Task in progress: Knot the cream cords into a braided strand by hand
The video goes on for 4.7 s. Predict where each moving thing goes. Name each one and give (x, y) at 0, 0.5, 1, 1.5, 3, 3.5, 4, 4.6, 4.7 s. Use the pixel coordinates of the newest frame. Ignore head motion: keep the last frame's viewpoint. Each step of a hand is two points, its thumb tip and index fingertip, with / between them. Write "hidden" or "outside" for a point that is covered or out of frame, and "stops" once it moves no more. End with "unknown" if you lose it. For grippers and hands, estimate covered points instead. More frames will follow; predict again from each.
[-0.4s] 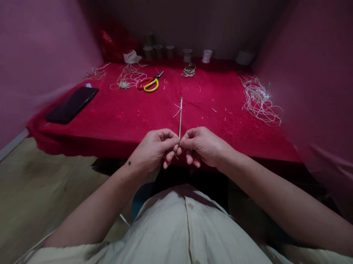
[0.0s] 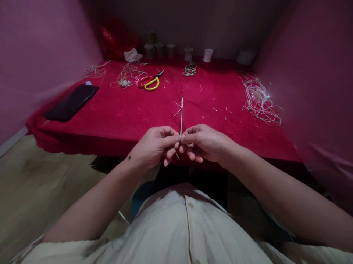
left hand: (186, 138)/(181, 142) (183, 143)/(180, 143) (180, 144)/(178, 149) (174, 142)/(175, 145) (178, 141)/(178, 144) (180, 142)/(181, 145) (179, 144)/(181, 145) (177, 148)/(177, 148) (179, 150)/(178, 152)
right hand: (180, 143)/(181, 144) (180, 143)/(188, 146) stops

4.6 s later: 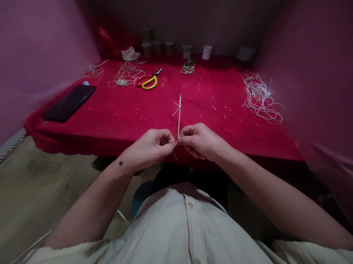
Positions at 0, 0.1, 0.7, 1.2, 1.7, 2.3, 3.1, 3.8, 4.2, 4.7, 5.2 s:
left hand: (175, 148)/(174, 148) (176, 150)/(175, 152) (176, 153)/(178, 156) (182, 142)/(180, 142) (183, 142)/(181, 145) (183, 139)/(179, 142) (183, 139)/(178, 143) (176, 143)/(176, 141) (174, 144)/(172, 148) (169, 145)/(172, 148) (170, 146)/(172, 151)
right hand: (180, 142)/(184, 144) (180, 143)/(185, 145) (180, 144)/(185, 147) (179, 144)/(186, 147) (185, 143)/(182, 148) (185, 159)/(179, 163) (176, 148)/(176, 149) (176, 142)/(181, 147) stops

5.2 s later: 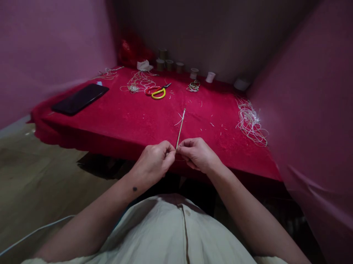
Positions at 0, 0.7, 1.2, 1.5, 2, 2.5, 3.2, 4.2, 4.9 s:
left hand: (172, 153)/(173, 157) (173, 165)/(175, 170) (180, 149)/(178, 150) (181, 152)/(181, 153) (182, 149)/(180, 155) (184, 149)/(181, 152) (182, 150)/(180, 153) (173, 153)/(173, 158) (178, 151)/(177, 158)
right hand: (177, 149)/(180, 153) (178, 151)/(183, 154) (176, 150)/(181, 154) (181, 153)/(182, 155) (183, 160)/(181, 165) (188, 166)/(184, 163) (175, 150)/(183, 154) (179, 147)/(183, 152) (180, 149)/(182, 153)

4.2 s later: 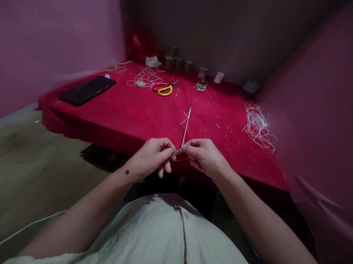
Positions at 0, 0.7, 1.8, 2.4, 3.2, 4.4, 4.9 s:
left hand: (176, 151)/(176, 157) (181, 149)/(179, 156) (180, 158)/(181, 160) (186, 152)/(185, 152) (192, 149)/(189, 156) (187, 148)/(184, 150) (187, 147)/(186, 149)
right hand: (182, 146)/(186, 152) (183, 147)/(184, 152) (182, 149)/(186, 153) (184, 152)/(187, 155) (184, 174)/(178, 178) (185, 151)/(185, 158) (189, 151)/(187, 149)

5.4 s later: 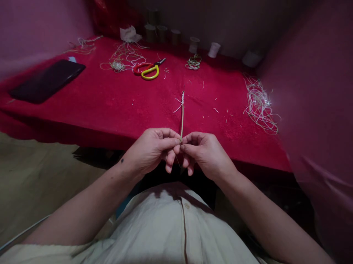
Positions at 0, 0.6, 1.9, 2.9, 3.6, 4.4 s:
cream braided cord strand: (182, 126) (181, 127) (181, 126) (184, 117) (184, 120) (185, 120)
left hand: (184, 141)/(182, 142) (184, 141)/(180, 146) (183, 140)/(180, 142) (187, 154)/(190, 152) (186, 163)/(188, 167) (175, 167)/(173, 173)
right hand: (179, 147)/(181, 147) (180, 147)/(185, 144) (179, 142)/(184, 149) (193, 126)/(196, 133) (195, 122)/(197, 129) (198, 123)/(200, 128)

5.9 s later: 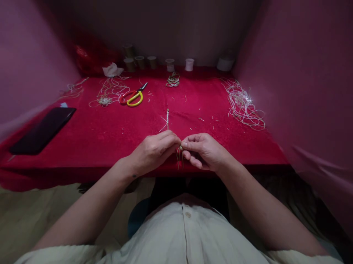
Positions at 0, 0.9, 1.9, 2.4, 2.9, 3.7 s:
left hand: (178, 147)/(180, 148) (175, 147)/(180, 147) (175, 146)/(180, 147) (175, 148)/(180, 146) (170, 145)/(177, 143) (173, 148)/(178, 146)
right hand: (180, 143)/(184, 151) (181, 142)/(183, 149) (185, 146)/(181, 149) (185, 153)/(183, 157) (189, 142)/(187, 140) (177, 147)/(180, 151)

